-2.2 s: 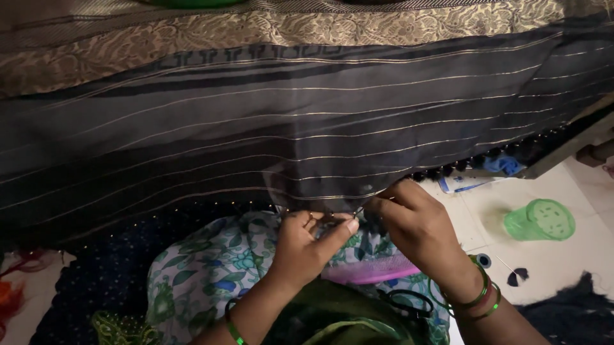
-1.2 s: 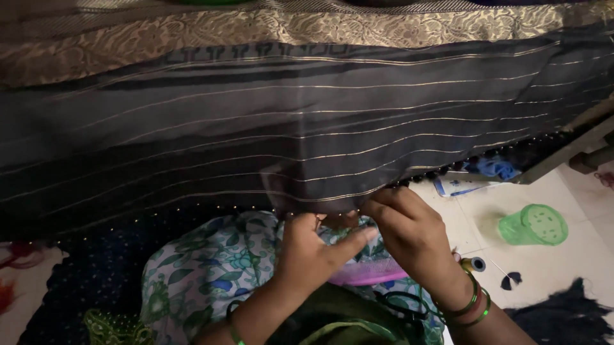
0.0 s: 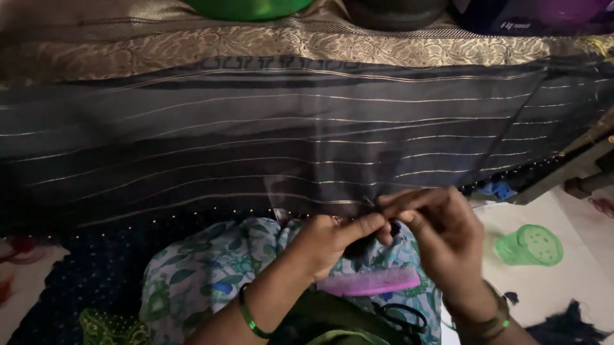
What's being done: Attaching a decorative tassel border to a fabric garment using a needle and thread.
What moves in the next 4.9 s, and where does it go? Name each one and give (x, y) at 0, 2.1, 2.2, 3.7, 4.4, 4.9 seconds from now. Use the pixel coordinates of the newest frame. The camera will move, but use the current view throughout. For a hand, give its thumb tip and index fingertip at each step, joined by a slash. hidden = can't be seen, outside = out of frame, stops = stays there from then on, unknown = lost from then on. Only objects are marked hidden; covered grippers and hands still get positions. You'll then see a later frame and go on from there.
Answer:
pink plastic comb: (369, 283) (369, 283) (369, 283) (366, 279) (426, 237) (419, 215)
black tassel thread bundle: (361, 245) (374, 259) (345, 268) (347, 225) (352, 223) (348, 238)
black saree with gold border: (317, 134) (324, 119) (315, 118) (322, 110) stops
left hand: (379, 220)/(388, 227) (346, 216)/(348, 207) (349, 219)/(350, 212) (361, 197)/(369, 205) (358, 200)/(362, 206) (357, 200)/(360, 207)

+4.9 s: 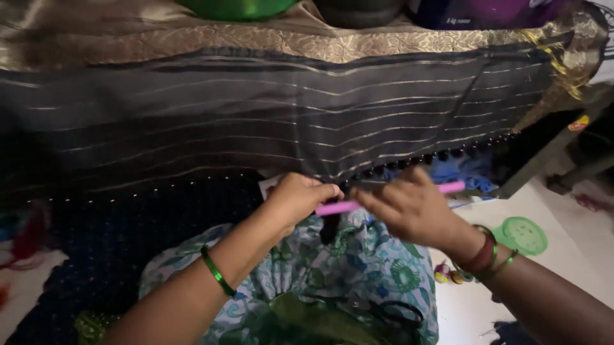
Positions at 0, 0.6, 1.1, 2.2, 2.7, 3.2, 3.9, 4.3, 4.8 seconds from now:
pink plastic comb: (391, 197) (381, 247) (333, 279) stops
black tassel thread bundle: (330, 224) (328, 220) (331, 222) (324, 223) (325, 226) (327, 231) (317, 233) (313, 229) (309, 224)
black saree with gold border: (302, 113) (304, 110) (300, 126) (294, 119) (293, 116) (293, 120) (284, 116) (285, 119) (284, 121)
left hand: (337, 189)/(340, 196) (335, 194)/(338, 202) (333, 227)/(329, 225) (335, 204)/(335, 200) (335, 203)/(338, 204) (336, 204)/(341, 205) (317, 193)/(324, 195) (324, 200)/(334, 204) (315, 194)/(325, 198)
right hand: (384, 207)/(356, 192) (366, 266)/(352, 257) (339, 198)/(332, 209) (520, 95)/(521, 99) (517, 69)/(534, 63) (359, 232)/(351, 219) (474, 205)/(439, 213) (323, 243)/(307, 215) (375, 259)/(365, 232)

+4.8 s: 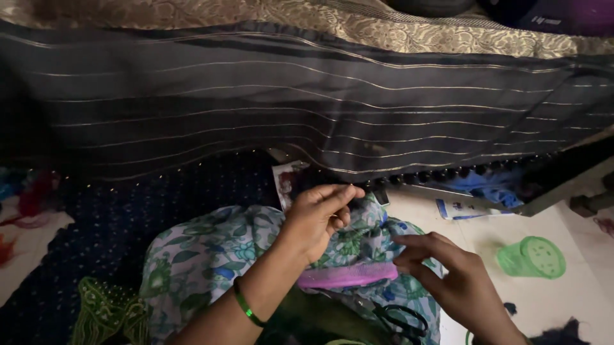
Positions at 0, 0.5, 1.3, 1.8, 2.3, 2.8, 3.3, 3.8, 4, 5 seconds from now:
black tassel thread bundle: (338, 220) (337, 224) hidden hidden (330, 233) (330, 233) (330, 233) (328, 227) (327, 225) (350, 209)
black saree with gold border: (326, 105) (333, 103) (339, 95) (346, 100) (340, 100) (346, 95) (344, 105) (340, 104) stops
left hand: (349, 189)/(358, 195) (351, 192)/(360, 196) (352, 203)/(357, 193) (350, 206)/(352, 197) (352, 205)/(355, 198) (337, 198)/(341, 194) (348, 208)/(350, 200) (337, 205)/(341, 200) (346, 200)/(345, 197) (346, 201)/(340, 192)
right hand: (405, 268)/(398, 238) (431, 269)/(423, 247) (352, 194)/(346, 186) (350, 185)/(348, 180) (385, 212)/(379, 198) (344, 186)/(336, 175) (397, 217)/(384, 205) (349, 186)/(336, 179) (365, 186)/(366, 179) (363, 198)/(362, 197)

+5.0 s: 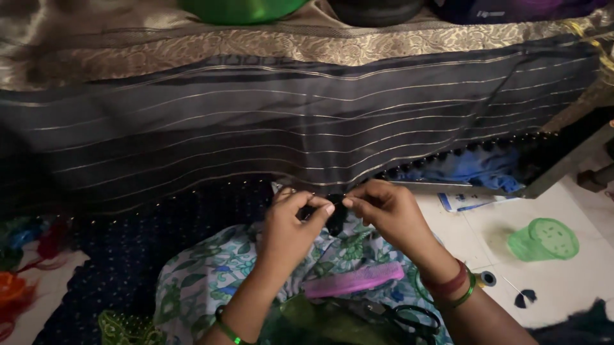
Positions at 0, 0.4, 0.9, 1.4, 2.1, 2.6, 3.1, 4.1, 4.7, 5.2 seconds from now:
black tassel thread bundle: (336, 217) (326, 219) hidden hidden hidden (337, 221) (338, 226) (336, 232) (344, 233) (349, 233)
short gold thread strand: (340, 202) (339, 200) (346, 209) (346, 207) (345, 204) (345, 211) (344, 214) (337, 199) (358, 215) (345, 210)
left hand: (330, 209)/(324, 202) (342, 214)/(338, 212) (345, 215)/(342, 212) (341, 214)/(339, 205) (356, 231)/(354, 220) (331, 220)/(335, 210) (333, 209)/(324, 213) (338, 214)/(340, 212) (355, 223)/(351, 216) (325, 200)/(322, 203)
right hand: (348, 204)/(348, 203) (351, 204)/(354, 200) (361, 210)/(351, 197) (356, 213)/(352, 203) (358, 216)/(358, 216) (357, 220)/(356, 216) (374, 224)/(352, 213) (353, 217)/(343, 206) (365, 216)/(362, 211) (365, 208)/(371, 208)

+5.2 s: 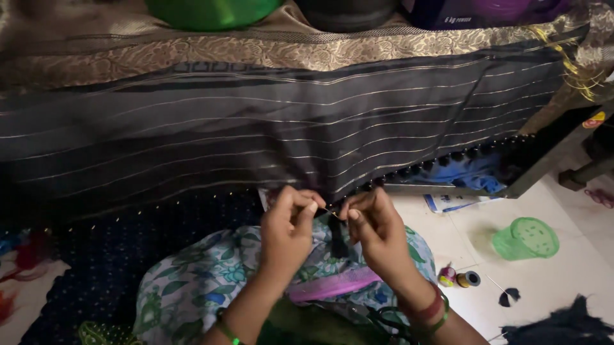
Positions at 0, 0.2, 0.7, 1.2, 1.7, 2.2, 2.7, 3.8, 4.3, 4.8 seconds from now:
black-handled scissors: (378, 316) (378, 316) (379, 314) (435, 329) (384, 252) (423, 236) (401, 216) (388, 303) (357, 303) (357, 303)
black tassel thread bundle: (337, 236) (337, 211) (323, 224) (322, 227) (321, 229) (322, 214) (321, 217) (303, 236) (298, 233) (345, 193)
short gold thread strand: (332, 213) (331, 212) (321, 198) (322, 192) (319, 199) hidden hidden hidden hidden hidden
left hand: (312, 203)/(308, 206) (326, 228)/(323, 225) (316, 212)/(310, 212) (315, 200)/(313, 201) (311, 204)/(311, 207) (330, 176)/(331, 170) (323, 196)/(328, 193) (301, 230)/(309, 234) (264, 207)/(277, 212) (318, 183)/(315, 167)
right hand: (352, 210)/(358, 210) (340, 229)/(342, 228) (406, 322)/(391, 307) (445, 317)/(437, 316) (408, 298)/(419, 293) (445, 273)/(445, 268) (421, 253)/(432, 231) (417, 311)/(409, 297) (324, 252)/(315, 238) (397, 189)/(391, 184)

